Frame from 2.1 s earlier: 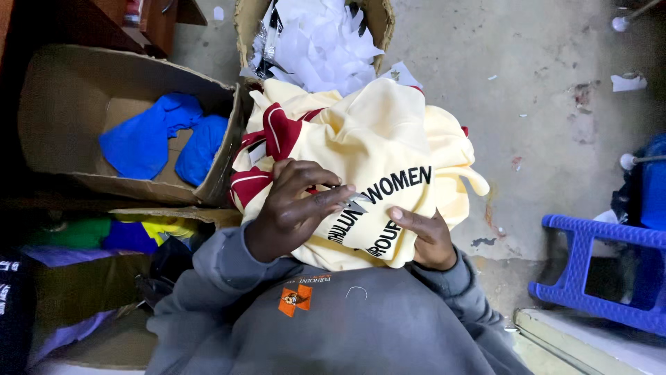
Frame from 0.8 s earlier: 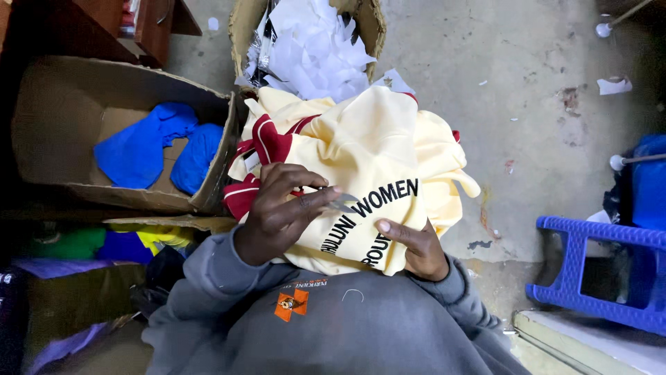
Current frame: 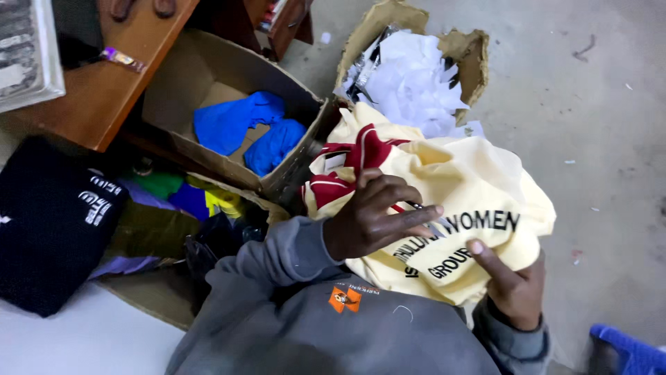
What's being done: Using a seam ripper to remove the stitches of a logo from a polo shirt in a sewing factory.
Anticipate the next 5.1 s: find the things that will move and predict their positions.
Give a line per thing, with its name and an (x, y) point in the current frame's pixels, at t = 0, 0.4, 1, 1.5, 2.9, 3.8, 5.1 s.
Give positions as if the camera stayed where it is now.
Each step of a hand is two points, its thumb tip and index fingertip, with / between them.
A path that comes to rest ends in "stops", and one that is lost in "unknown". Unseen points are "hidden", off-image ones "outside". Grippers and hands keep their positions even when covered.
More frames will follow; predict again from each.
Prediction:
cream polo shirt with red trim and black lettering: (442, 203) (441, 200) (443, 199) (439, 200) (439, 200) (446, 202) (436, 191)
left hand: (434, 233)/(441, 211) (416, 230)/(424, 209) (415, 230)/(423, 209) (416, 231)/(425, 211) (423, 226)/(431, 212) (406, 210)/(418, 202) (418, 216)/(438, 204)
right hand: (471, 244)/(476, 219) (450, 238)/(448, 217) (457, 238)/(451, 217) (456, 241)/(451, 220) (446, 238)/(446, 218) (454, 237)/(452, 216) (477, 210)/(467, 202)

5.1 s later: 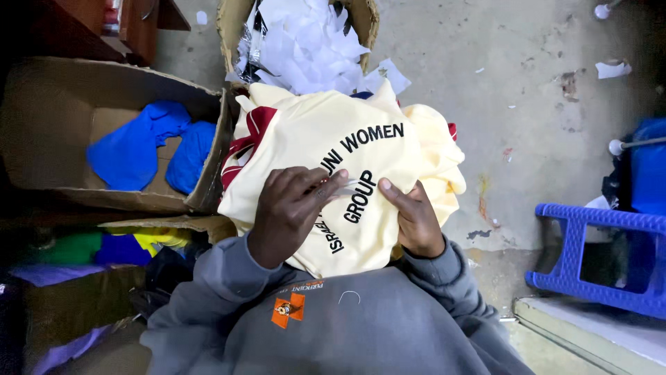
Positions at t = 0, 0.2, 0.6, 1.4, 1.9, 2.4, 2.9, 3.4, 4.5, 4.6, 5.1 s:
small red-handled thread snips: (335, 187) (338, 190) (337, 195) (336, 197) (338, 198) (337, 199) (337, 199) (339, 200) (339, 206) stops
left hand: (331, 194)/(344, 177) (335, 198)/(350, 184) (347, 204)/(351, 187) (346, 205)/(352, 188) (348, 205)/(352, 188) (347, 207)/(350, 188) (348, 207)/(352, 191) (347, 202)/(353, 195) (347, 211)/(347, 196) stops
right hand: (377, 173)/(367, 167) (379, 179)/(371, 156) (378, 180)/(380, 155) (378, 180)/(379, 159) (376, 181)/(378, 161) (376, 184)/(381, 161) (374, 184)/(378, 159) (371, 189)/(378, 164) (372, 184)/(378, 173) (371, 184)/(378, 173) (370, 188)/(378, 181)

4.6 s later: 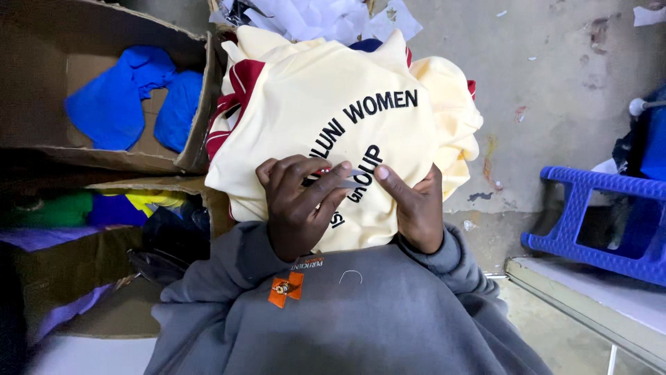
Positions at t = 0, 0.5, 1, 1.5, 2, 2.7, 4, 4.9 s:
right hand: (377, 155)/(385, 142) (376, 160)/(385, 150) (379, 160)/(385, 148) (381, 158)/(385, 146) (383, 159)/(385, 148) (382, 160)/(381, 148) (390, 156)/(385, 143) (395, 157)/(386, 144)

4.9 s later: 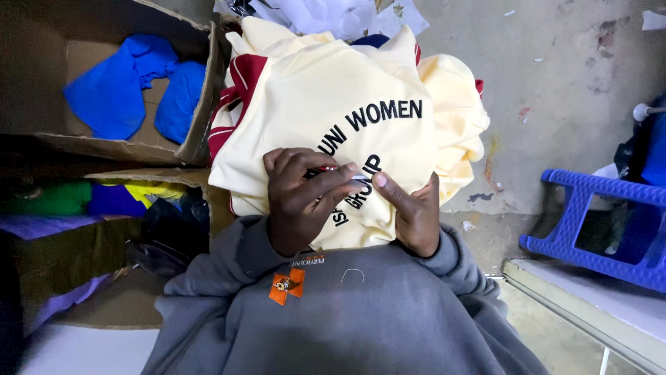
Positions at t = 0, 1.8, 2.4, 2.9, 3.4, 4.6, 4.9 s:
cream polo shirt with red trim and black lettering: (331, 138) (168, 184) outside (78, 135) (164, 157) (159, 182) (159, 182)
cream polo shirt with red trim and black lettering: hidden hidden (334, 152) (339, 156) (340, 144) (372, 145) (372, 148)
small red-handled thread snips: (344, 174) hidden hidden outside hidden (374, 250) (355, 181)
right hand: (405, 156)/(395, 142) (404, 172)/(410, 116) outside (345, 151)/(329, 120) (379, 166)/(371, 148) (404, 181)/(412, 158) (403, 169)/(394, 140)

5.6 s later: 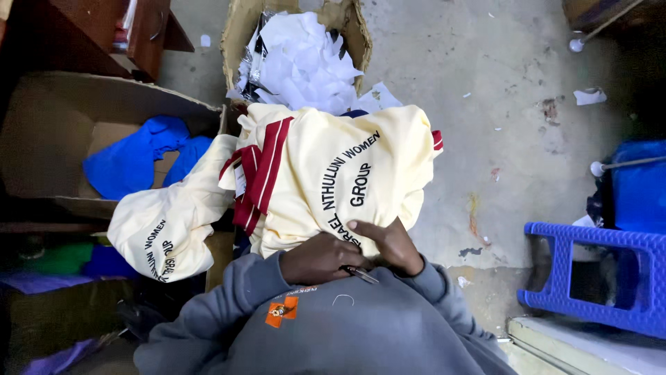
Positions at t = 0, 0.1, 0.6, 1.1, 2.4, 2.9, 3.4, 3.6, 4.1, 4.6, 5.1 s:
cream polo shirt with red trim and black lettering: (343, 179) (346, 182) (354, 187) (354, 182) (349, 185) (350, 186) (348, 186) (350, 186) (352, 187) (357, 175) (332, 192)
small red-handled thread snips: (360, 274) (356, 273) (322, 212) (339, 222) (335, 220) (340, 218) (339, 226) (331, 219) (348, 241) (340, 240) (360, 216)
left hand: (361, 275)/(363, 270) (361, 271)/(367, 267) (332, 221)/(333, 199) (344, 231)/(346, 205) (341, 224)/(345, 205) (341, 224)/(345, 207) (340, 230)/(344, 210) (331, 228)/(337, 206) (349, 245)/(358, 229) (347, 252)/(358, 230) (360, 224)/(370, 203)
right hand: (346, 218)/(349, 195) (358, 217)/(355, 195) (374, 211)/(374, 184) (374, 225)/(374, 191) (370, 229)/(371, 192) (378, 239)/(377, 200) (373, 244)/(365, 191) (377, 248)/(369, 191) (423, 182)/(451, 171) (416, 130)/(413, 147) (385, 162)/(367, 159)

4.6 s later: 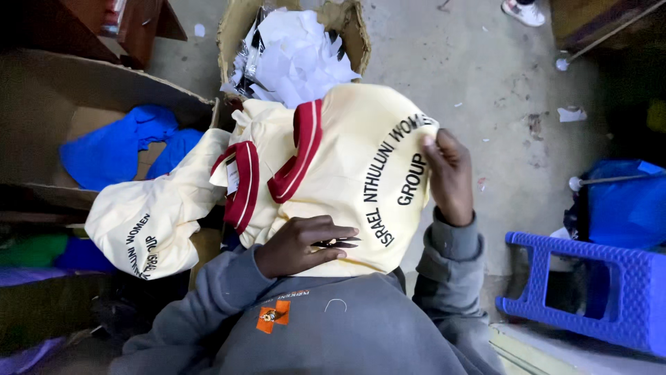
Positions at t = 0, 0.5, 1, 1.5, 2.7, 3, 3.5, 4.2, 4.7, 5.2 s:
cream polo shirt with red trim and black lettering: (359, 179) (335, 193) (343, 200) (347, 203) (346, 205) stops
small red-handled thread snips: (337, 243) (360, 220) (333, 194) stops
left hand: (344, 256)/(356, 234) (360, 228)/(371, 208) (336, 204)/(338, 185) (339, 201)/(344, 177) (340, 205)/(341, 188) (338, 201)/(340, 186) (340, 198)/(343, 188) (344, 205)/(350, 184) (342, 206)/(349, 188) (341, 197)/(345, 195)
right hand: (419, 137)/(415, 154) (386, 167)/(369, 163) (386, 179)/(369, 175) (399, 179)/(381, 165) (396, 190)/(377, 172) (394, 190)/(375, 174) (391, 191)/(372, 179) (386, 210)/(376, 201) (385, 211)/(373, 197) (384, 207)/(373, 193)

